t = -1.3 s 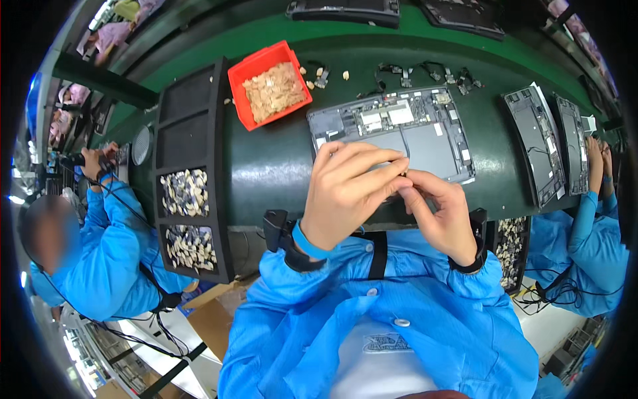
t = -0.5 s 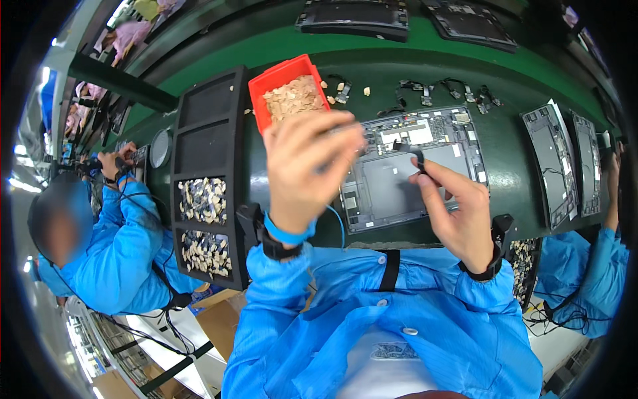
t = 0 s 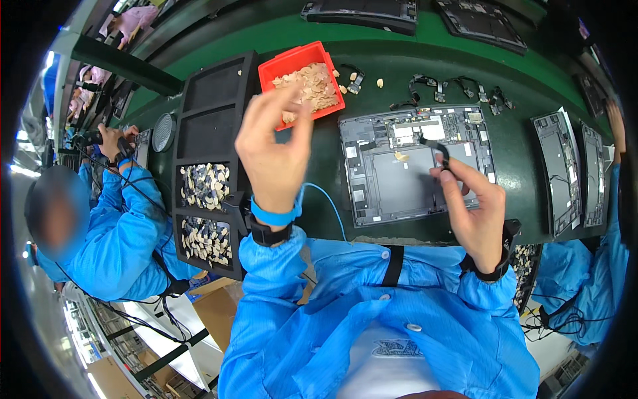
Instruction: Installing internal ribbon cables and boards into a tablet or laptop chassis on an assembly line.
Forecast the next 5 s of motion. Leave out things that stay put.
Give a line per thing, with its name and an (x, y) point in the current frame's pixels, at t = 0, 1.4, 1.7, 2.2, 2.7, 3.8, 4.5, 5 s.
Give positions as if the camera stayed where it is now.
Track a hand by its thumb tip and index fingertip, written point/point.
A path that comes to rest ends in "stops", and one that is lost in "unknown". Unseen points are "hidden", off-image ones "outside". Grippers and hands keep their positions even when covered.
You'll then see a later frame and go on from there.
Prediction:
open tablet chassis: (414, 165) (414, 165) (420, 180) (425, 196) (425, 197) (425, 200) (438, 198) (436, 196)
black ribbon cable with small board: (441, 151) (478, 185) (481, 167) (461, 170) (458, 171) (481, 181) (474, 178) (475, 176)
left hand: (305, 103)/(303, 90) (465, 205)/(465, 176) (439, 171)/(456, 142) (437, 187)/(445, 161) (435, 187)/(440, 165) (445, 190)/(451, 170) (469, 191)/(475, 184) (471, 192)/(475, 182)
right hand: (446, 177)/(443, 158) (489, 177)/(483, 162) (481, 161)/(479, 151) (466, 166)/(466, 168) (463, 167)/(463, 171) (491, 167)/(492, 158) (512, 173)/(510, 161) (512, 177)/(511, 165)

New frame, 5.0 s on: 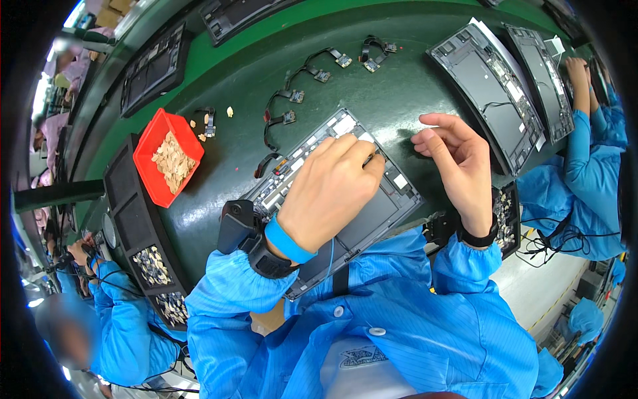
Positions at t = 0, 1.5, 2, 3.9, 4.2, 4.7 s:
open tablet chassis: (334, 199) (307, 193) (457, 25) (200, 12) stops
left hand: (373, 177)/(373, 165) (379, 265)/(380, 199) (327, 210)/(307, 162) (254, 201)/(247, 201) (158, 267)/(149, 266) (139, 260)/(133, 260)
right hand: (425, 135)/(420, 119) (425, 137)/(416, 114) (552, 84)/(534, 67) unknown

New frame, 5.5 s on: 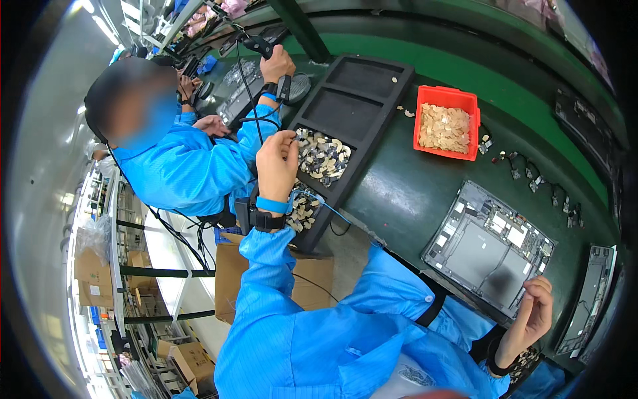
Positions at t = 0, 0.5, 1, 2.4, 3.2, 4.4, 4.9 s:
black ribbon cable with small board: (299, 134) (302, 128) (440, 187) (508, 244) (495, 248) (490, 255) (503, 242)
left hand: (299, 145)/(298, 140) (300, 137)/(297, 132) (421, 195)/(409, 186) (473, 162)/(474, 152) (486, 237)/(493, 225) (485, 243)/(496, 236) (496, 244)/(494, 236)
right hand: (528, 294)/(527, 291) (526, 290)/(525, 289) (487, 280)/(491, 261) (513, 258)/(509, 239) (502, 260)/(495, 244) (488, 272)/(485, 255) (504, 264)/(512, 232)

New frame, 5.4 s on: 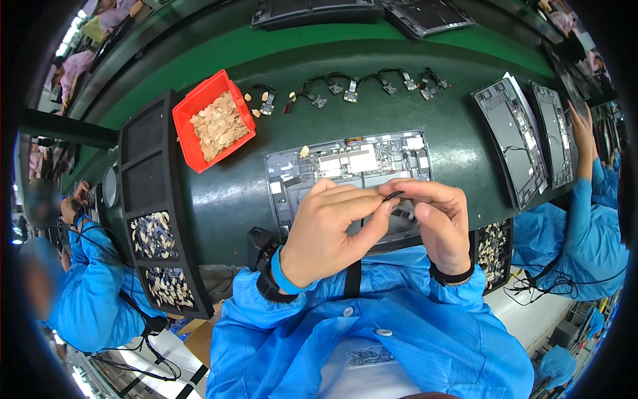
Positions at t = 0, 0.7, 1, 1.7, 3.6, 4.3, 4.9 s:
open tablet chassis: (349, 188) (357, 207) (359, 221) (362, 221) (361, 223) (369, 215) (365, 216)
black ribbon cable with small board: (394, 196) (432, 194) (411, 182) (406, 181) (406, 171) (412, 179) (415, 181)
left hand: (385, 213)/(386, 206) (321, 199)/(312, 162) (357, 198)/(383, 180) (357, 191)/(380, 178) (369, 191)/(383, 177) (414, 196)/(415, 178) (413, 197)/(418, 186)
right hand: (409, 208)/(395, 183) (426, 187)/(424, 181) (406, 174)/(406, 172) (400, 173)/(401, 175) (407, 171)/(407, 167) (423, 169)/(422, 159) (448, 169)/(445, 163)

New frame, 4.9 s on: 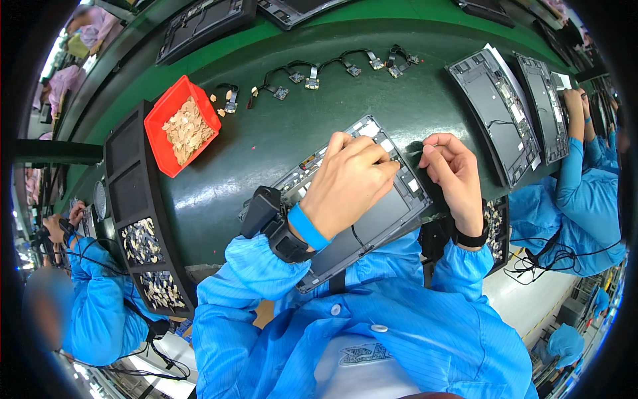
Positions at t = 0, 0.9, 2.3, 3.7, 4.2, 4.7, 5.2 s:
open tablet chassis: (341, 204) (324, 195) outside hidden hidden hidden hidden
open tablet chassis: hidden hidden hidden (419, 145) (361, 163) (357, 165) (327, 189)
black ribbon cable with small board: hidden hidden hidden hidden (143, 225) (133, 226) (259, 219)
left hand: (388, 182)/(393, 170) (387, 237)/(390, 179) (293, 229)/(286, 211) (298, 240)/(286, 216) (146, 222)/(137, 220) (127, 229)/(120, 220) (237, 228)/(210, 223)
right hand: (426, 149)/(423, 143) (399, 157)/(408, 155) outside (486, 135)/(485, 117) (428, 139)/(427, 119) (424, 140)/(422, 118) (287, 224)/(272, 184)

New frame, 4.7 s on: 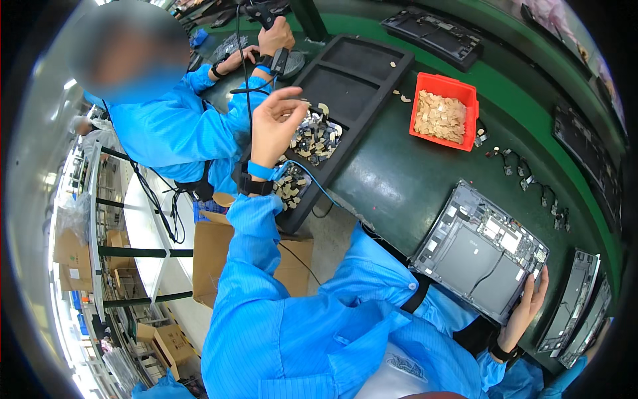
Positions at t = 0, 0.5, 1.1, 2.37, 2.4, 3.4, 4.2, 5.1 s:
open tablet chassis: (480, 251) (484, 252) (484, 252) (484, 252) (484, 252) (484, 252) (484, 252) (472, 278)
black ribbon cable with small board: (314, 113) (462, 232) (481, 249) (491, 233) (492, 234) (491, 221) (509, 278) (516, 271)
left hand: (309, 109)/(306, 96) (444, 221)/(435, 199) (471, 247)/(484, 238) (469, 186)/(481, 177) (469, 211)/(484, 202) (450, 115)/(447, 103) (482, 264)/(489, 246) (491, 255)/(508, 260)
right hand: (534, 277)/(540, 264) (467, 251)/(482, 221) (481, 256)/(477, 249) (491, 247)/(495, 225) (490, 248)/(495, 225) (489, 248)/(495, 228) (502, 277)/(509, 265) (519, 271)/(519, 269)

